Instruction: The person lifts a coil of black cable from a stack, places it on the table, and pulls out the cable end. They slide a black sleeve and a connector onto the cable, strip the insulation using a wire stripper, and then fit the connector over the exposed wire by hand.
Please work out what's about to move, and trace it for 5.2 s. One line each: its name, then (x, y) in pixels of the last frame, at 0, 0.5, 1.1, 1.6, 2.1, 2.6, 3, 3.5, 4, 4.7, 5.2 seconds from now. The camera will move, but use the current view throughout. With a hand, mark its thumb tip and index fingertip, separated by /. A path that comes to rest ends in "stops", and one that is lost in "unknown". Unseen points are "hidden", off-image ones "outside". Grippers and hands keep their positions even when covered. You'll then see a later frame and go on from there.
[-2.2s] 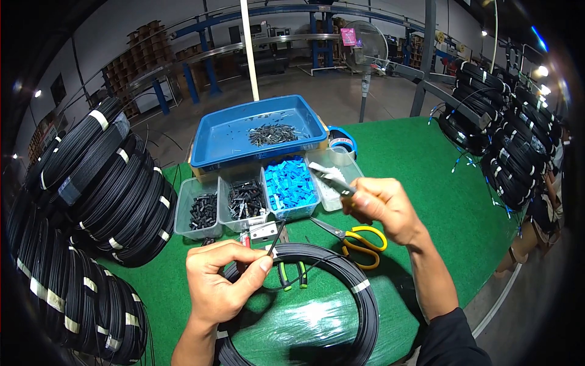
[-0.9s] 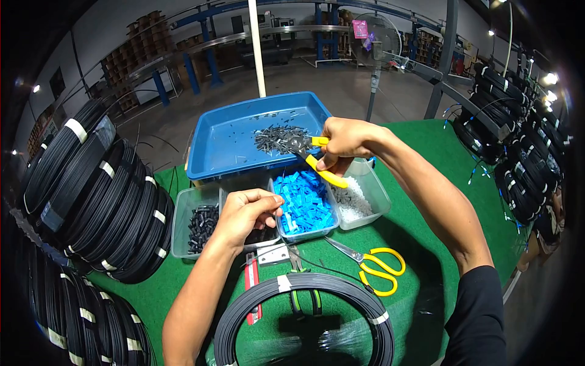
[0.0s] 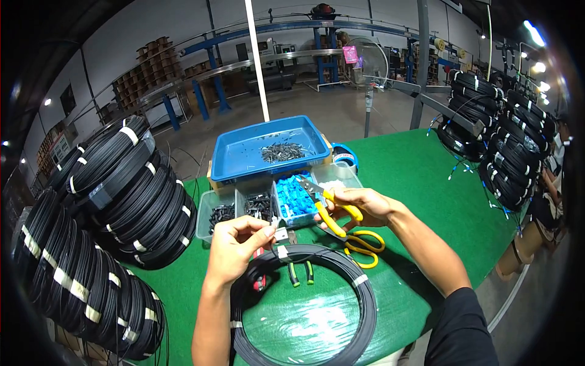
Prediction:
yellow-handled wire stripper: (329, 205) (331, 242) (323, 236) (319, 241) stops
black cable coil with loose end: (273, 240) (276, 249) (279, 242) (285, 243) (289, 239) (289, 243) (285, 250) (280, 256) (281, 257) (291, 256) (291, 255)
left hand: (271, 229)/(273, 229) (273, 246)/(274, 244) (278, 240)/(279, 235) (284, 238)/(285, 232) (286, 241)/(285, 234) (290, 249)/(289, 242) (269, 256)/(248, 221) (271, 256)/(236, 200) (271, 253)/(245, 216) (292, 259)/(258, 244) (288, 256)/(260, 241)
right hand: (332, 192)/(327, 209) (337, 246)/(332, 230) (338, 249)/(333, 233) (328, 231)/(324, 216) (301, 232)/(296, 224) (285, 232)/(280, 226) (290, 246)/(284, 245) (289, 262)/(287, 266) (290, 261)/(287, 263) (290, 249)/(291, 231) (297, 250)/(318, 181)

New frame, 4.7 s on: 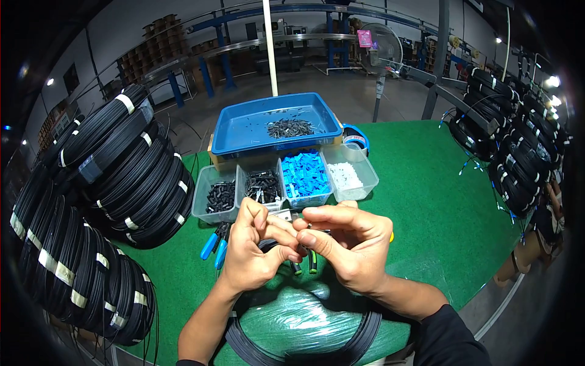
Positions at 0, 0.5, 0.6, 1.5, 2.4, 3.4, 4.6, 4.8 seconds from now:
black cable coil with loose end: (300, 243) (297, 242) (298, 241) (287, 229) (285, 230) (292, 241) (291, 235) (301, 246)
left hand: (299, 246)/(260, 226) (293, 243)/(263, 224) (294, 243)/(265, 226) (292, 230)/(244, 209) (279, 220)/(225, 190) (248, 244)/(196, 161) (292, 242)/(290, 248) (294, 252)/(298, 258)
right hand: (300, 236)/(302, 213) (309, 238)/(340, 155) (301, 242)/(326, 165) (305, 224)/(308, 180) (291, 237)/(291, 233) (302, 245)/(299, 245) (310, 224)/(325, 178) (306, 251)/(310, 192)

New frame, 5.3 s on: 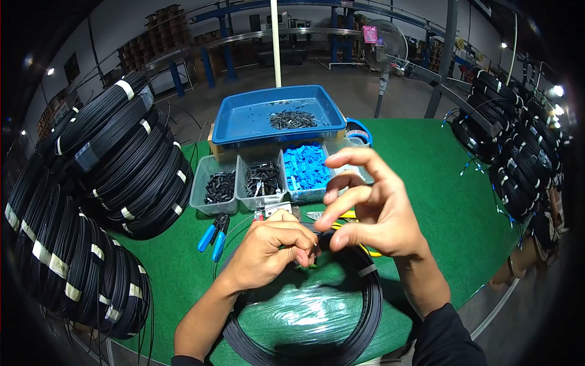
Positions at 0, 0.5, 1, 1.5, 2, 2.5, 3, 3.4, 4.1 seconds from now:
black cable coil with loose end: (316, 243) (317, 242) (319, 241) (320, 239) (311, 234) (323, 237) (309, 231) (292, 225) (299, 227)
left hand: (307, 257)/(308, 258) (307, 258)/(310, 259) (305, 258)/(309, 258) (309, 258)/(309, 257) (310, 245)/(306, 239) (319, 253)/(315, 248) (313, 239)/(307, 237) (288, 222)/(283, 219) (282, 249)/(216, 155)
right hand: (328, 246)/(327, 164) (334, 247)/(342, 159) (330, 236)/(345, 170) (328, 234)/(342, 172) (309, 239)/(329, 178) (332, 230)/(359, 159) (335, 210)/(349, 174) (301, 237)/(299, 227) (309, 230)/(307, 231)

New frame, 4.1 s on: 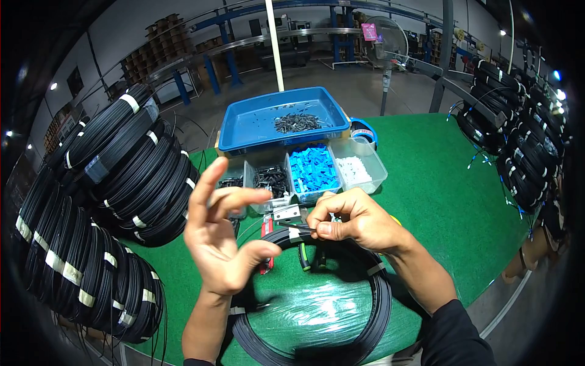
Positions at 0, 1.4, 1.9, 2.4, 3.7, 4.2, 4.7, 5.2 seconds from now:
black cable coil with loose end: (303, 229) (297, 235) (293, 220) (294, 221) (304, 210) (299, 206) (299, 193) (299, 208)
left hand: (284, 250)/(218, 163) (271, 236)/(212, 164) (275, 225)/(211, 160) (272, 230)/(207, 158) (250, 196)/(208, 157) (248, 192)/(219, 160) (259, 196)/(225, 163) (291, 220)/(243, 165)
right hand: (313, 231)/(311, 232) (312, 238)/(310, 239) (312, 223)/(318, 221) (310, 226)/(317, 225) (358, 229)/(354, 210) (366, 241)/(359, 234) (335, 195)/(332, 190) (318, 207)/(316, 198)

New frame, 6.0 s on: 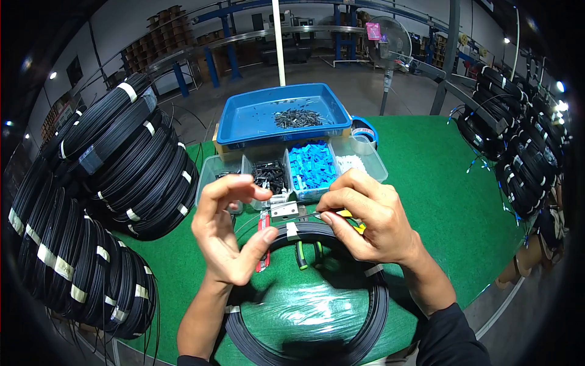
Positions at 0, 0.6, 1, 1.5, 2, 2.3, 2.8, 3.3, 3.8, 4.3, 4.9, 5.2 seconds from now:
black cable coil with loose end: (311, 216) (303, 227) (301, 228) (299, 229) (299, 226) (304, 229) (302, 229) (301, 228) (304, 226) (304, 224) (303, 228) (307, 233)
left hand: (277, 231)/(245, 178) (280, 245)/(280, 223) (272, 240)/(269, 230) (271, 242)/(271, 228) (267, 241)/(267, 226) (279, 243)/(283, 224) (279, 243)/(281, 228) (277, 245)/(276, 227) (270, 238)/(272, 225) (267, 232)/(272, 216) (270, 245)/(270, 228) (283, 246)/(287, 233)
right hand: (325, 216)/(327, 208) (325, 229)/(325, 221) (327, 226)/(327, 218) (322, 228)/(323, 217) (328, 223)/(330, 214) (322, 231)/(324, 223) (320, 231)/(322, 222) (324, 229)/(326, 220) (330, 222)/(333, 214) (335, 219)/(336, 212) (331, 226)/(333, 221) (328, 233)/(332, 229)

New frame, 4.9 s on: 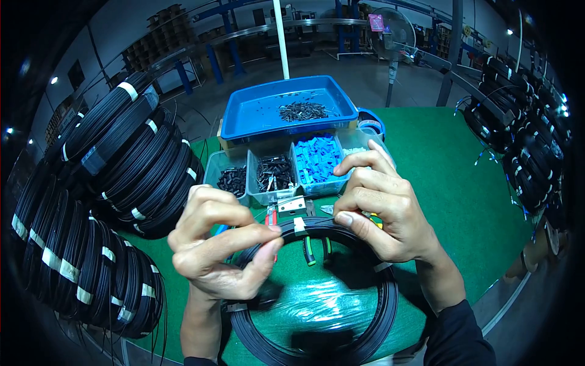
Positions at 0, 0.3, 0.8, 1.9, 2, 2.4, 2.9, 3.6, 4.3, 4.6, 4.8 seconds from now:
black cable coil with loose end: (311, 224) (315, 229) (314, 224) (313, 222) (314, 223) (311, 222) (315, 223) (317, 234) (319, 239) (323, 220) (319, 223)
left hand: (276, 243)/(275, 225) (289, 243)/(293, 230) (288, 236)/(291, 222) (285, 230)/(286, 222) (290, 231)/(290, 221) (287, 233)/(287, 220) (278, 236)/(276, 218) (296, 253)/(297, 234) (295, 248)/(298, 237) (268, 233)/(261, 199) (297, 239)/(296, 206)
right hand: (340, 222)/(341, 217) (337, 229)/(341, 225) (336, 215)/(339, 209) (336, 217)/(335, 210) (332, 222)/(333, 216) (334, 218)/(332, 214) (337, 218)/(340, 230) (338, 227)/(336, 244) (335, 231)/(336, 247) (345, 220)/(352, 217) (338, 226)/(345, 220)

